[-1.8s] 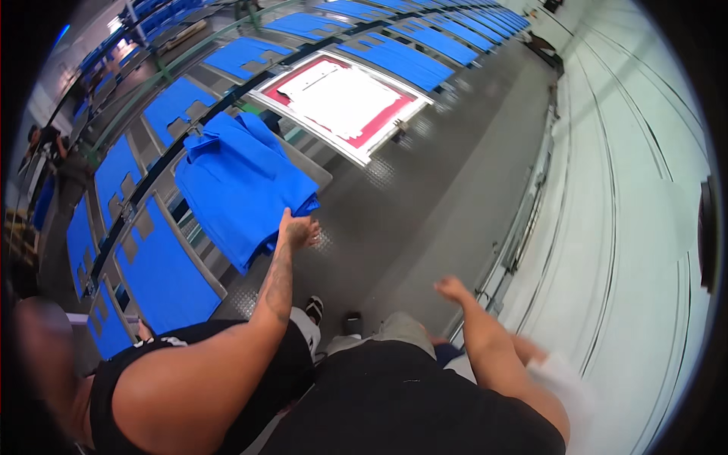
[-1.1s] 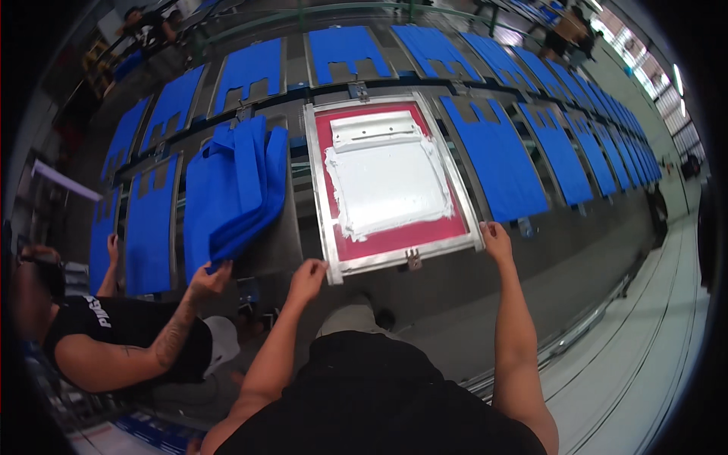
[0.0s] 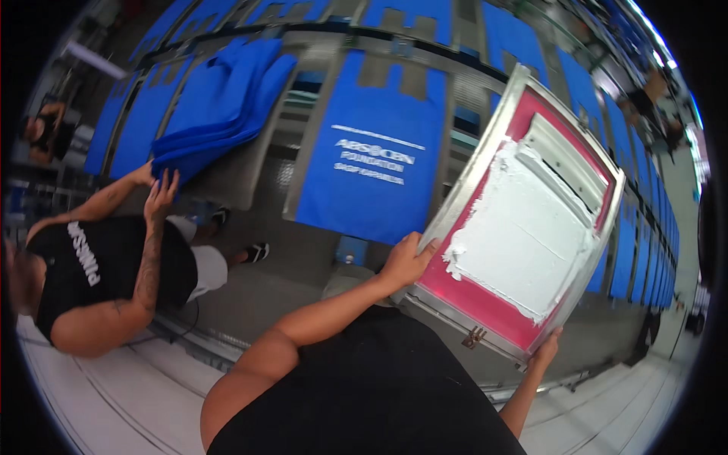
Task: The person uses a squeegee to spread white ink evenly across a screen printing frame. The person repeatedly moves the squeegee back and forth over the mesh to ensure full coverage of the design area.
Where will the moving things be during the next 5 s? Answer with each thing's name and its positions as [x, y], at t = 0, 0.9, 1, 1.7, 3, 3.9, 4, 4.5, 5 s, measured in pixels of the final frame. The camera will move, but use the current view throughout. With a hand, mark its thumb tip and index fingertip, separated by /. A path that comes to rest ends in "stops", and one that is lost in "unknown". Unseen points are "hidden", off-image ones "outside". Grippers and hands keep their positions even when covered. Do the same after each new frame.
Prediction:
aluminum screen printing frame with red mesh: [523, 218] [523, 201] [524, 199] [520, 206] [515, 193] [522, 193] [530, 188] stops
metal squeegee: [568, 162] [568, 162] [568, 162] [568, 162] [550, 134] [573, 184] [567, 184] [555, 224] [545, 260]
left hand: [438, 242]/[421, 247] [429, 230]/[421, 244] [434, 233]/[423, 247] [441, 226]/[435, 236] [502, 318]/[496, 325] [500, 321]/[484, 320] [527, 275]/[511, 268] [494, 239]/[504, 221] [499, 269]/[508, 256]
right hand: [561, 325]/[550, 323] [565, 269]/[553, 286] [567, 264]/[556, 281] [564, 257]/[554, 266] [536, 134]/[536, 126] [550, 203]/[547, 189] [545, 198]/[541, 185] [562, 252]/[559, 240] [558, 281]/[554, 266]

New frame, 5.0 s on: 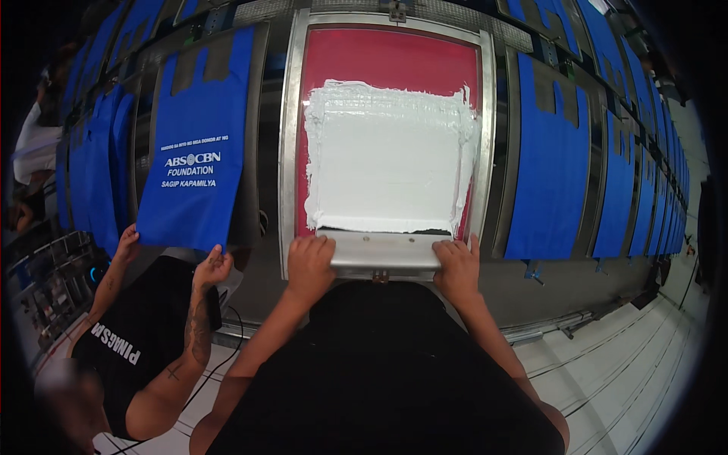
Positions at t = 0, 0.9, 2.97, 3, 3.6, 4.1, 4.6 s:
metal squeegee: [383, 251] [391, 112] [386, 76] [391, 75] [383, 104] [372, 211] [371, 175]
left hand: [328, 257]/[332, 246] [331, 118]/[333, 109] [363, 254]/[348, 258] [374, 283]/[359, 288] [395, 285]/[392, 298] [379, 275]/[371, 287] [270, 203]/[266, 194]
right hand: [447, 258]/[437, 240] [460, 138]/[447, 118] [467, 100]/[456, 79] [464, 102]/[454, 82] [444, 131]/[424, 107] [444, 238]/[442, 217] [449, 199]/[452, 189]

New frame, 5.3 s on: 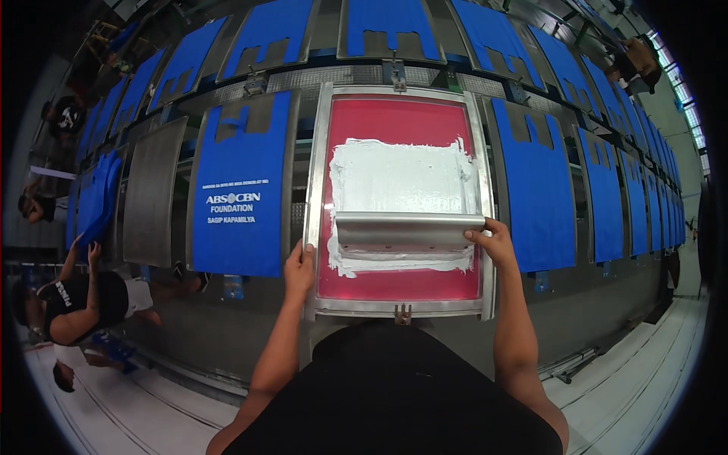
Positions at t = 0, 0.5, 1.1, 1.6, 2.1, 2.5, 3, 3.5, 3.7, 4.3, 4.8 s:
metal squeegee: [409, 230] [413, 219] [413, 226] [421, 244] [415, 227] [418, 273] [411, 183] [413, 160] [415, 252] [416, 264] [407, 148]
left hand: [310, 245]/[307, 237] [317, 237]/[311, 231] [322, 242]/[313, 235] [366, 244]/[371, 234] [363, 243]/[369, 224] [368, 282]/[371, 268] [368, 191]/[364, 184] [373, 166]/[366, 156] [361, 258]/[366, 247] [360, 268]/[368, 259] [366, 140]/[353, 128]
right hand: [468, 234]/[470, 227] [471, 223]/[472, 215] [468, 224]/[469, 217] [478, 255]/[471, 241] [470, 237]/[461, 223] [474, 276]/[463, 262] [468, 193]/[457, 181] [464, 169]/[453, 158] [473, 256]/[461, 244] [472, 266]/[461, 255] [465, 155]/[451, 145]

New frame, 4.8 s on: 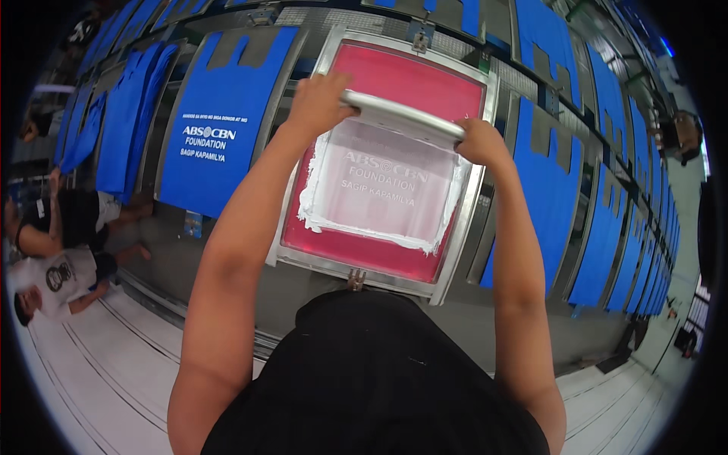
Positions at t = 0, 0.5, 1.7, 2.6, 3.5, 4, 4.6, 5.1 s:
aluminum screen printing frame with red mesh: [387, 160] [386, 161] [392, 161] [415, 175] [409, 178] [414, 169] stops
metal squeegee: [402, 116] [393, 101] [387, 210] [408, 214] [406, 204] [395, 232] [409, 184] [392, 242]
left hand: [355, 96]/[345, 79] [360, 288]/[358, 298] [299, 212]/[286, 208] [322, 192]/[320, 182] [324, 185]/[321, 177] [351, 216]/[353, 201] [367, 181]/[376, 168] [350, 239]/[357, 227]
right hand: [466, 144]/[455, 128] [446, 124]/[436, 103] [444, 238]/[451, 227] [454, 238]/[458, 231] [451, 227]/[457, 219] [445, 258]/[446, 241] [452, 208]/[448, 197] [437, 267]/[433, 252]

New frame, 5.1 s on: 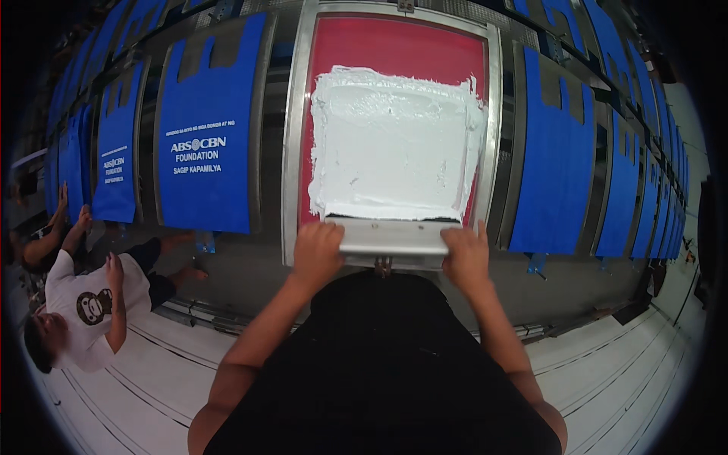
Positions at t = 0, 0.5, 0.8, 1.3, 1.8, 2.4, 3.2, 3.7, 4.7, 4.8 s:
aluminum screen printing frame with red mesh: [394, 133] [394, 133] [394, 133] [394, 133] [394, 133] [394, 133] [397, 127] [391, 138] [409, 135] [403, 137]
metal squeegee: [391, 238] [396, 177] [398, 144] [393, 190] [395, 224] [392, 64] [381, 187] [395, 197] [415, 177] [408, 176]
left hand: [337, 248]/[342, 233] [332, 182]/[333, 162] [337, 144]/[341, 135] [332, 192]/[340, 183] [333, 222]/[342, 214] [342, 152]/[326, 145] [393, 276]/[391, 288] [388, 269]/[373, 281] [307, 186]/[304, 173] [302, 188]/[299, 176]
right hand: [456, 252]/[447, 235] [465, 191]/[456, 176] [461, 161]/[451, 146] [456, 205]/[445, 191] [456, 231]/[445, 216] [482, 91]/[463, 72] [445, 203]/[427, 182] [466, 219]/[467, 202] [477, 204]/[481, 189] [474, 196]/[477, 183]

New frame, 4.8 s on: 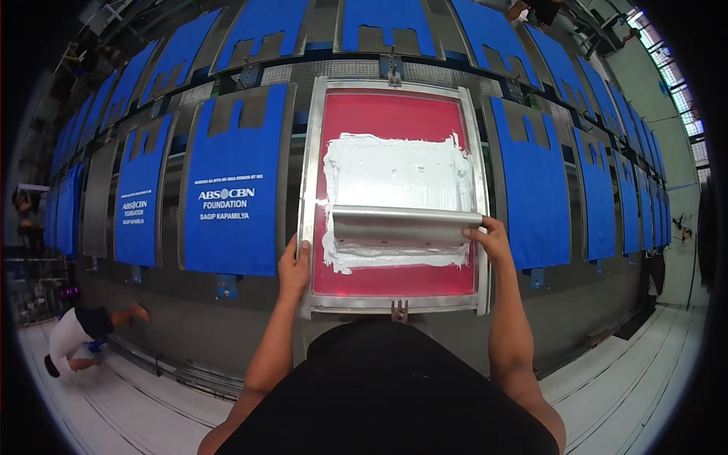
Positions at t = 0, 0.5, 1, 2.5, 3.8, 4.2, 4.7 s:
metal squeegee: [405, 225] [399, 213] [403, 220] [403, 274] [402, 262] [402, 243] [399, 154]
left hand: [306, 242]/[300, 232] [305, 236]/[300, 229] [310, 234]/[304, 228] [352, 284]/[356, 270] [348, 265]/[354, 250] [346, 250]/[350, 237] [362, 157]/[350, 141]
right hand: [467, 233]/[466, 222] [458, 221]/[459, 212] [463, 225]/[462, 216] [459, 280]/[449, 265] [456, 260]/[445, 243] [462, 253]/[449, 239] [453, 162]/[441, 151]

